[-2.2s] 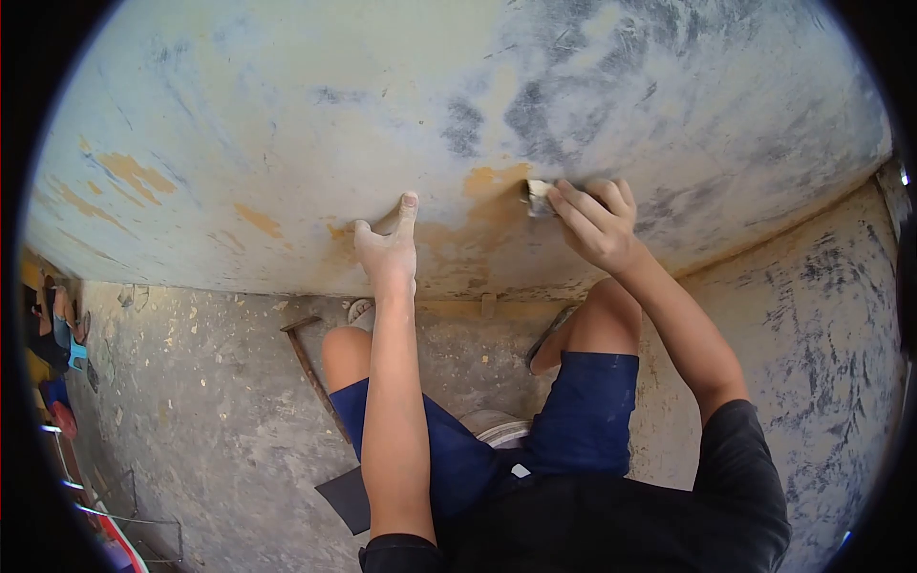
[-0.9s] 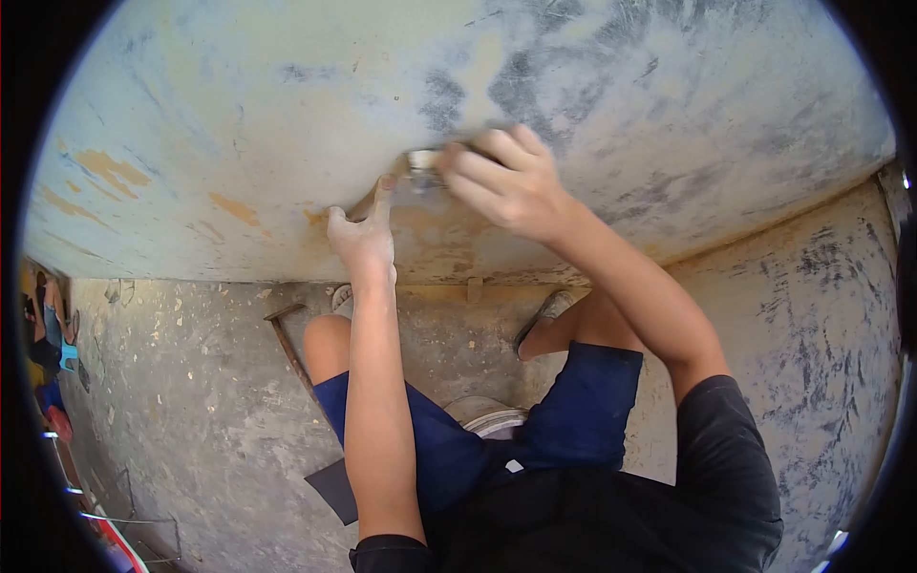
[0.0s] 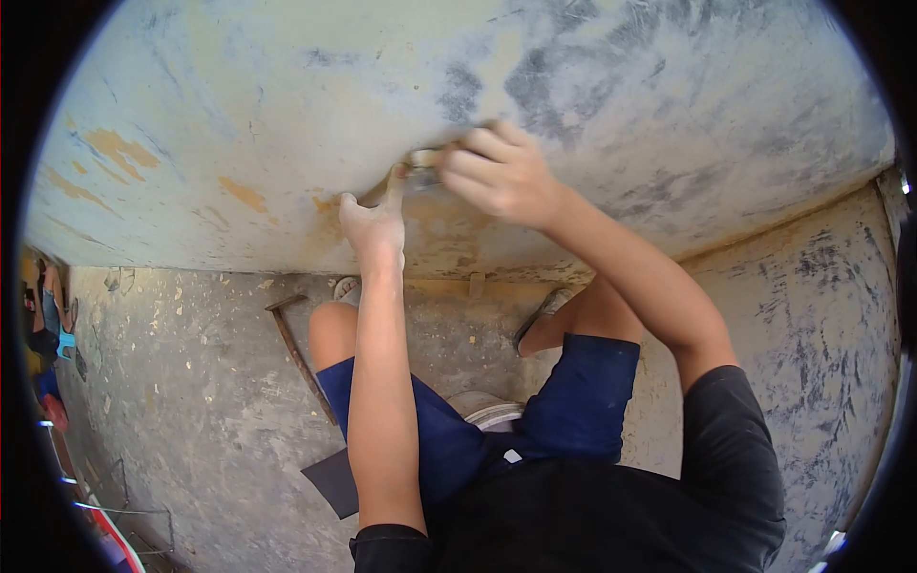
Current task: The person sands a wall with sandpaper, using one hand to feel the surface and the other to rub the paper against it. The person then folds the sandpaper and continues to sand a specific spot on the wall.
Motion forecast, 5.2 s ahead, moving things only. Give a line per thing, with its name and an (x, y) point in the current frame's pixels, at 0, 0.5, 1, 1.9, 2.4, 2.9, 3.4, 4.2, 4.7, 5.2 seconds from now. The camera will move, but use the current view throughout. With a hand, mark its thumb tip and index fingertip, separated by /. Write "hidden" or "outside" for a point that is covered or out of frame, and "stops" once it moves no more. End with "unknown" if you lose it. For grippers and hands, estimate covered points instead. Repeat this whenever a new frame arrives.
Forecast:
folded dark gray sandpaper: (431, 168) (435, 172) (470, 162) (503, 172) (499, 171) (514, 178) (529, 181) (498, 182) (498, 207) (496, 211)
left hand: (402, 162)/(370, 183) (405, 162)/(372, 183) (394, 163)/(369, 187) (390, 160)/(369, 187) (389, 160)/(369, 188) (388, 157)/(371, 184) (387, 159)/(367, 187) (389, 160)/(376, 187) (489, 194)/(485, 182) (487, 186)/(475, 171)
right hand: (465, 176)/(460, 167) (465, 186)/(466, 180) (488, 178)/(484, 169) (514, 182)/(514, 178) (512, 175)/(513, 176) (502, 172)/(515, 177) (526, 176)/(535, 181) (485, 172)/(500, 179) (487, 216)/(506, 187) (505, 210)/(516, 190)

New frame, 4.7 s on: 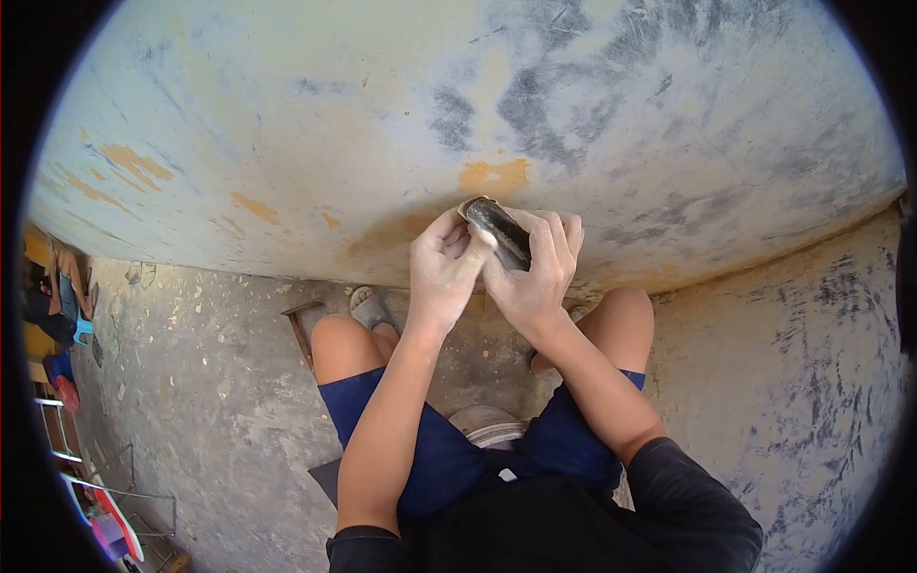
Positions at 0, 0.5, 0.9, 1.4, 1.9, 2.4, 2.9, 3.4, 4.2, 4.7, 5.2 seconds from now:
folded dark gray sandpaper: (499, 232) (497, 236) (499, 224) (495, 226) (484, 238) (479, 233) (484, 236) (481, 235) (485, 233) (482, 235) (472, 235)
left hand: (487, 220)/(488, 205) (488, 210)/(478, 194) (494, 189)/(494, 187) (478, 189)/(478, 193) (468, 205)/(468, 211) (462, 200)/(462, 208) (467, 205)/(468, 214) (462, 202)/(464, 211) (467, 199)/(467, 206) (463, 200)/(463, 206) (455, 205)/(456, 208)
right hand: (488, 241)/(506, 212) (506, 236)/(519, 215) (524, 214)/(528, 196) (518, 210)/(517, 204) (507, 193)/(497, 203) (501, 189)/(493, 197) (506, 189)/(496, 199) (500, 188)/(493, 198) (505, 187)/(496, 195) (499, 188)/(491, 195) (491, 189)/(484, 199)

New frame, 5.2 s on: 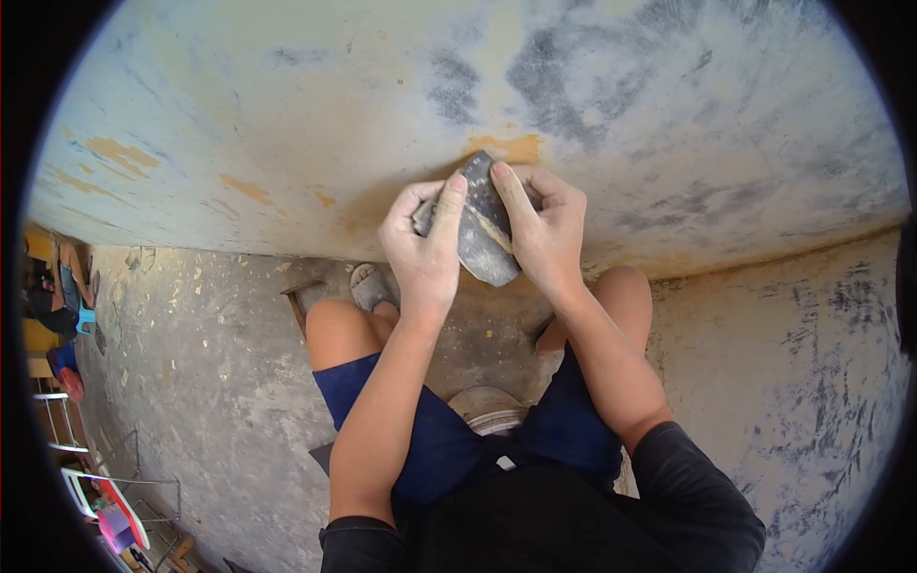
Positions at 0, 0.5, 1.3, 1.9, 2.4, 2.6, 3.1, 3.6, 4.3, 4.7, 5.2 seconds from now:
folded dark gray sandpaper: (476, 218) (463, 216) (425, 195) (439, 189) (434, 194) (435, 191) (437, 191) (461, 193) (467, 204) (469, 207) (452, 208)
left hand: (457, 184)/(458, 187) (441, 183)/(443, 186) (436, 174)/(417, 167) (459, 173)/(443, 164) (446, 170)/(435, 165) (448, 165)/(436, 161) (452, 164)/(435, 158) (474, 159)/(460, 156) (470, 165)/(458, 161) (474, 168)/(462, 163) (451, 169)/(441, 165)
right hand: (498, 167)/(490, 178) (487, 169)/(479, 179) (449, 177)/(425, 187) (468, 175)/(438, 178) (473, 175)/(443, 181) (467, 175)/(438, 185) (471, 176)/(441, 184) (498, 169)/(470, 174) (502, 174)/(475, 185) (501, 178)/(478, 183) (482, 177)/(456, 190)

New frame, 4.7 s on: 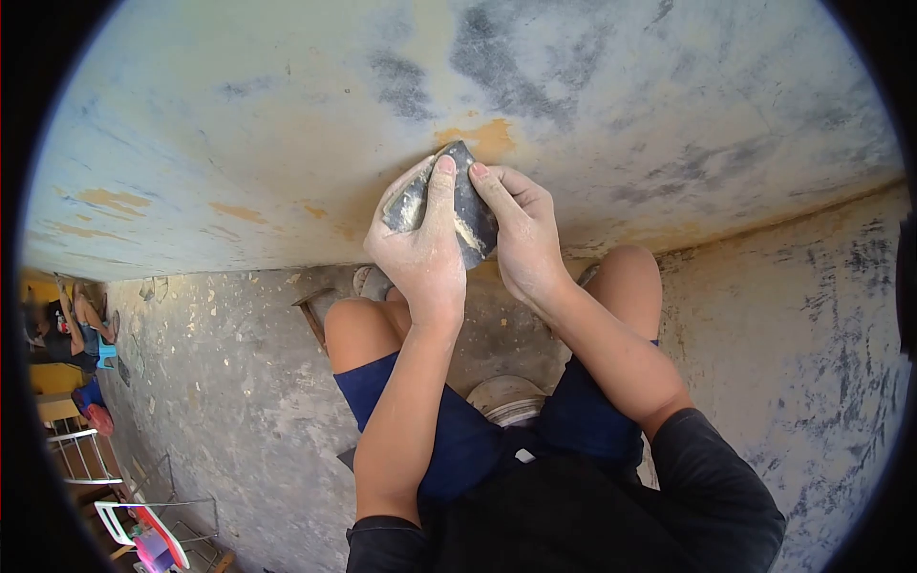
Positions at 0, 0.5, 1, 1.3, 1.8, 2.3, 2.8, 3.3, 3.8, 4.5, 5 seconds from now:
folded dark gray sandpaper: (447, 203) (430, 207) (432, 202) (434, 203) (492, 205) (535, 203) (543, 203) (538, 202) (533, 208) (524, 204) (521, 202)
left hand: (444, 163)/(434, 159) (421, 168)/(414, 164) (430, 164)/(422, 164) (433, 165)/(422, 163) (486, 164)/(478, 159) (515, 162)/(513, 155) (514, 163)/(518, 156) (462, 166)/(371, 154) (450, 161)/(300, 156) unknown
right hand: (476, 169)/(454, 177) (456, 170)/(433, 186) (466, 166)/(443, 175) (463, 169)/(440, 180) (522, 171)/(507, 173) (541, 161)/(547, 156) (541, 156)/(549, 139) (537, 155)/(540, 148) (526, 156)/(532, 145) (527, 154)/(529, 146) (524, 154)/(525, 144)

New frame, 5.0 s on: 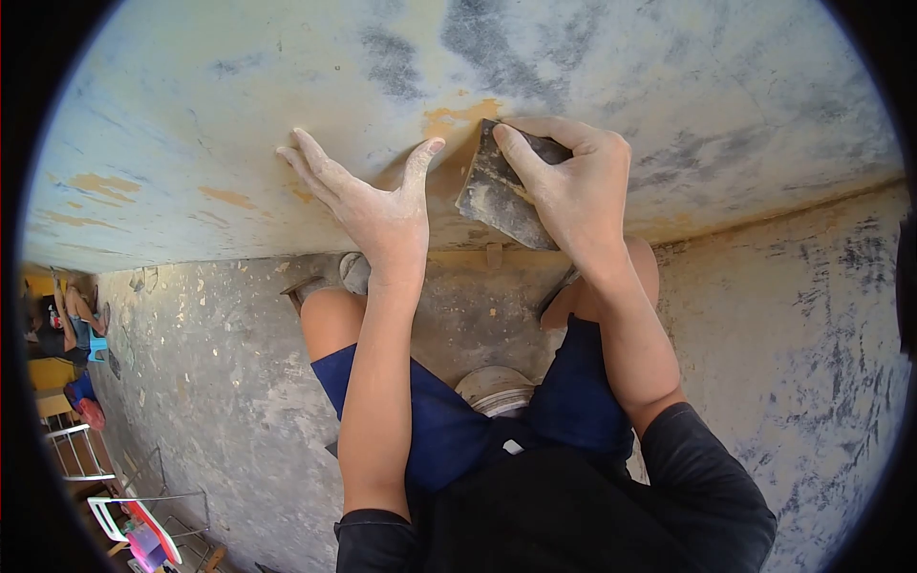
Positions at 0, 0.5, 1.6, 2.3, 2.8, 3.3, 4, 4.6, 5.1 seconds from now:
folded dark gray sandpaper: (510, 183) (505, 185) (510, 183) (510, 187) (496, 195) (483, 196) (518, 150) (557, 142) (555, 140)
right hand: (513, 134)/(515, 125) (513, 135)/(514, 127) (521, 130)/(524, 124) (521, 134)/(522, 126) (490, 159)/(503, 152) (461, 236)/(472, 161) (542, 153)/(493, 131) (566, 144)/(523, 117) (557, 142)/(513, 122)

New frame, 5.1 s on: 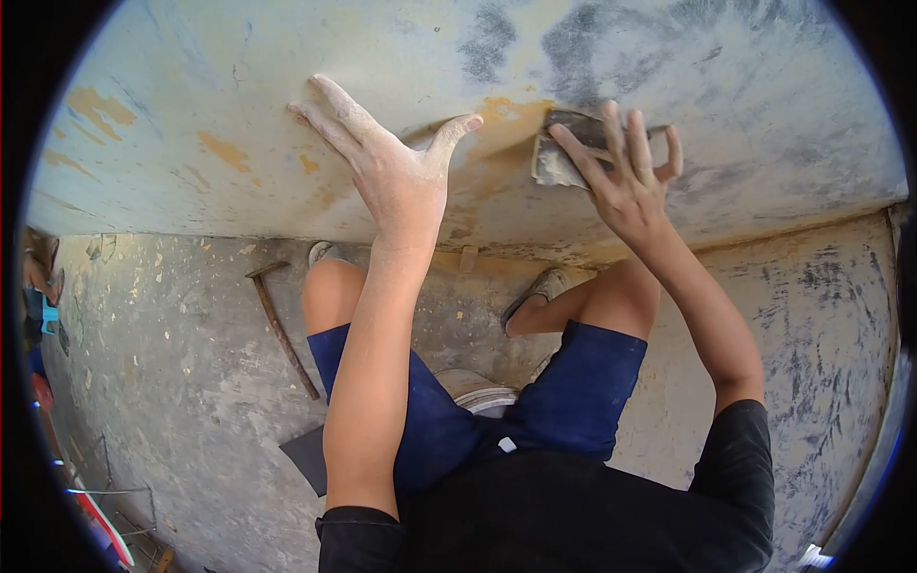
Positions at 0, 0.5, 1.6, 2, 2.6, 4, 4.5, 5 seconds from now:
folded dark gray sandpaper: (585, 149) (554, 135) (557, 146) (552, 147) (515, 130) (523, 132) (520, 137) (530, 221)
left hand: (478, 123)/(317, 81) (476, 127)/(318, 81) (458, 131)/(317, 82) (455, 128)/(319, 82) (456, 127)/(317, 82) (456, 134)/(323, 82) (450, 131)/(322, 82) (516, 185)/(492, 169)
right hand: (584, 151)/(553, 126) (565, 142)/(529, 114) (556, 148)/(523, 120) (557, 150)/(522, 120) (536, 134)/(487, 104) (560, 135)/(497, 107) (550, 148)/(503, 110) (556, 205)/(510, 202)

